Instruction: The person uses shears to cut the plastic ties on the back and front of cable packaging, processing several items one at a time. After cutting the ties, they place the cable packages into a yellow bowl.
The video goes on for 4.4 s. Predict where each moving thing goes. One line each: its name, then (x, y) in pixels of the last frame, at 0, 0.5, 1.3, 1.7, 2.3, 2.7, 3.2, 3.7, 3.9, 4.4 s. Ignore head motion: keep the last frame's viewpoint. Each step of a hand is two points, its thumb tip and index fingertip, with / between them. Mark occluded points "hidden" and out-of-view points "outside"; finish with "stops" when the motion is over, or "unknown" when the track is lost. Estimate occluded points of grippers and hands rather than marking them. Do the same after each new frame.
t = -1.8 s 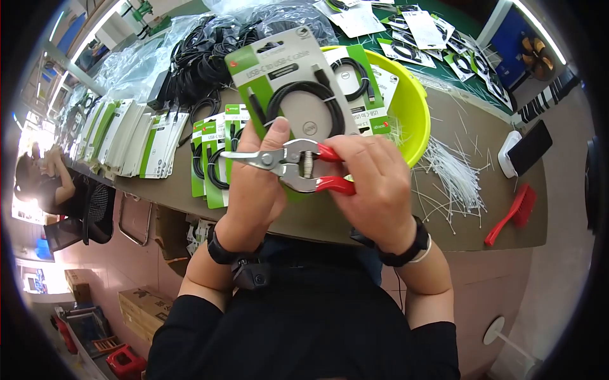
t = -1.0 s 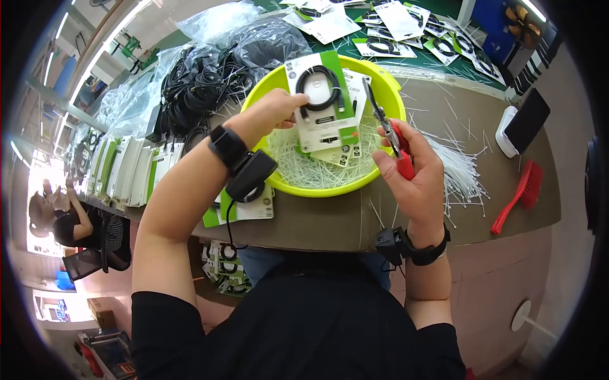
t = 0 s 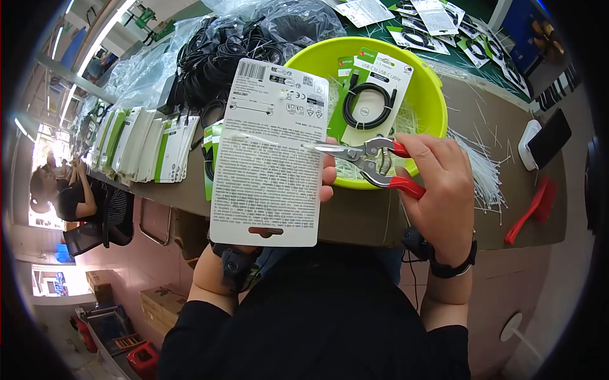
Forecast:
red-handled shears: (371, 160) (376, 164) (371, 132) (348, 150) (419, 130) (385, 133) (377, 129) (378, 131) (375, 132) (440, 122)
carded black USB-C cable: (270, 154) (274, 157) (290, 173) (296, 169) (326, 170) (291, 140) (292, 147) (287, 145) (282, 147) (311, 163)
left hand: (254, 135)/(325, 142) (254, 134)/(328, 145) (273, 142)/(345, 162) (279, 146)/(342, 160) (286, 147)/(327, 141) (281, 140)/(279, 110) (298, 165)/(279, 125) (297, 168)/(272, 129) (297, 172)/(266, 129) (302, 178)/(293, 131)
right hand: (409, 171)/(405, 138) (412, 174)/(408, 141) (410, 150)/(403, 113) (392, 156)/(381, 118) (405, 157)/(407, 111) (425, 153)/(424, 109) (425, 151)/(421, 108) (423, 149)/(422, 104) (417, 150)/(417, 104) (390, 165)/(398, 114)

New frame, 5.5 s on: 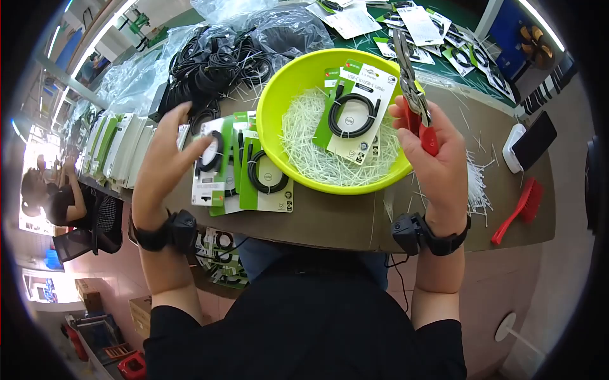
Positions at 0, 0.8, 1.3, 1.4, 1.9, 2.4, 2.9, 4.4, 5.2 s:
red-handled shears: (415, 103) (438, 130) (400, 138) (398, 140) (370, 168) (363, 160) (362, 161) (414, 124) (353, 166)
carded black USB-C cable: (355, 111) (317, 77) (267, 87) (255, 99) (257, 132) (273, 139) (274, 135) (277, 151) (260, 102)
left hand: (203, 139)/(190, 108) (284, 72)/(289, 77) (266, 114)/(293, 115) (264, 122)/(290, 122) (252, 132)/(317, 137) (240, 144)/(319, 155) (251, 134)/(321, 137) (247, 144)/(299, 135) (273, 147)/(262, 126)
right hand: (402, 127)/(402, 101) (416, 153)/(424, 117) (385, 159)/(394, 112) (390, 163)/(398, 116) (405, 180)/(404, 141) (397, 172)/(394, 136) (397, 164)/(392, 128) (394, 154)/(399, 110) (387, 180)/(379, 149)

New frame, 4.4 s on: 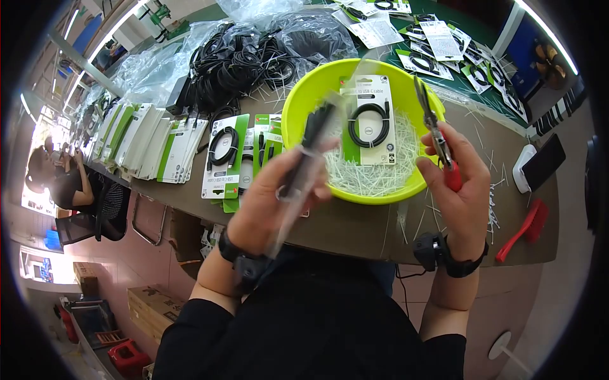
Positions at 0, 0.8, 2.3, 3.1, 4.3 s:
red-handled shears: (439, 142) (377, 178) (397, 145) (430, 161) (387, 159)
carded black USB-C cable: (309, 157) (300, 104) (236, 153) stops
carded black USB-C cable: (368, 122) (368, 122) (372, 115) (322, 87) (344, 153)
left hand: (276, 147)/(328, 142) (305, 153)/(294, 130) (352, 134)/(334, 124) (315, 85)/(344, 102) (327, 155)/(365, 148)
right hand: (418, 169)/(426, 127) (408, 193)/(403, 163) (401, 169)/(415, 135) (421, 181)/(431, 145) (370, 165)/(382, 145)

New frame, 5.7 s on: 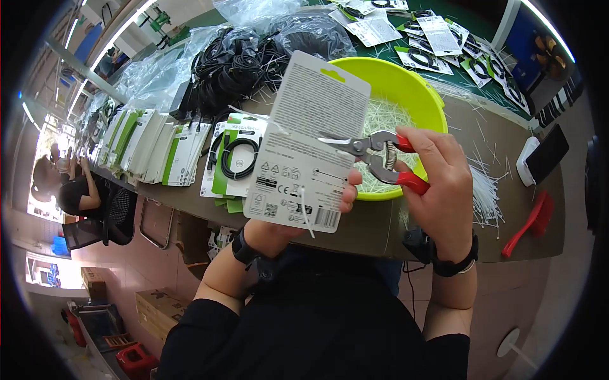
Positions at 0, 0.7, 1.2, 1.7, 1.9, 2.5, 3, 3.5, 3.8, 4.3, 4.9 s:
red-handled shears: (378, 154) (380, 148) (351, 173) (372, 177) (350, 158) (345, 173) (414, 155) (359, 172) (357, 170) (331, 168) (358, 163)
carded black USB-C cable: (307, 142) (305, 144) (298, 139) (330, 142) (327, 138) (293, 133) (314, 121) (291, 116) (293, 113) (307, 111) (280, 104)
left hand: (279, 139)/(347, 148) (290, 143)/(345, 146) (290, 137)/(332, 131) (326, 158)/(343, 141) (331, 171)/(347, 162) (280, 136)/(333, 136) (270, 127)/(304, 119) (274, 136)/(279, 118) (283, 138)/(283, 120) (283, 128)/(295, 111) (267, 128)/(268, 112)
right hand: (403, 165)/(405, 129) (392, 174)/(388, 139) (388, 175)/(381, 145) (340, 183)/(353, 155) (332, 180)/(344, 150) (374, 183)/(371, 151) (391, 179)/(395, 143) (392, 189)/(385, 154) (396, 182)/(388, 149) (363, 189)/(359, 153) (391, 180)/(385, 151)

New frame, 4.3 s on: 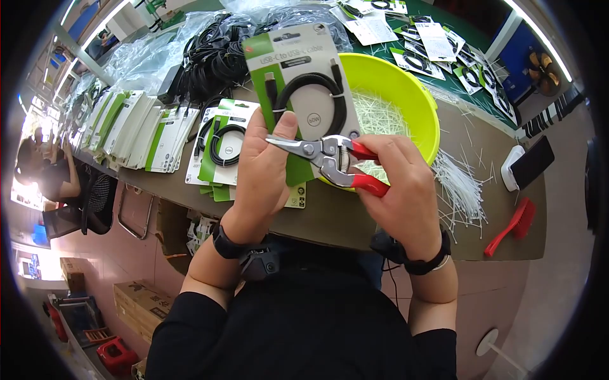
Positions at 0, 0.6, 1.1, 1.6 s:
red-handled shears: (331, 158) (355, 155) (332, 134) (400, 149)
carded black USB-C cable: (304, 101) (278, 92) (268, 100) (232, 144)
left hand: (288, 113)/(300, 97) (271, 112)/(271, 96) (251, 115)/(257, 106) (159, 144)/(154, 129)
right hand: (362, 180)/(363, 144) (387, 174)/(384, 144) (346, 161)/(349, 130) (458, 108)/(482, 92)

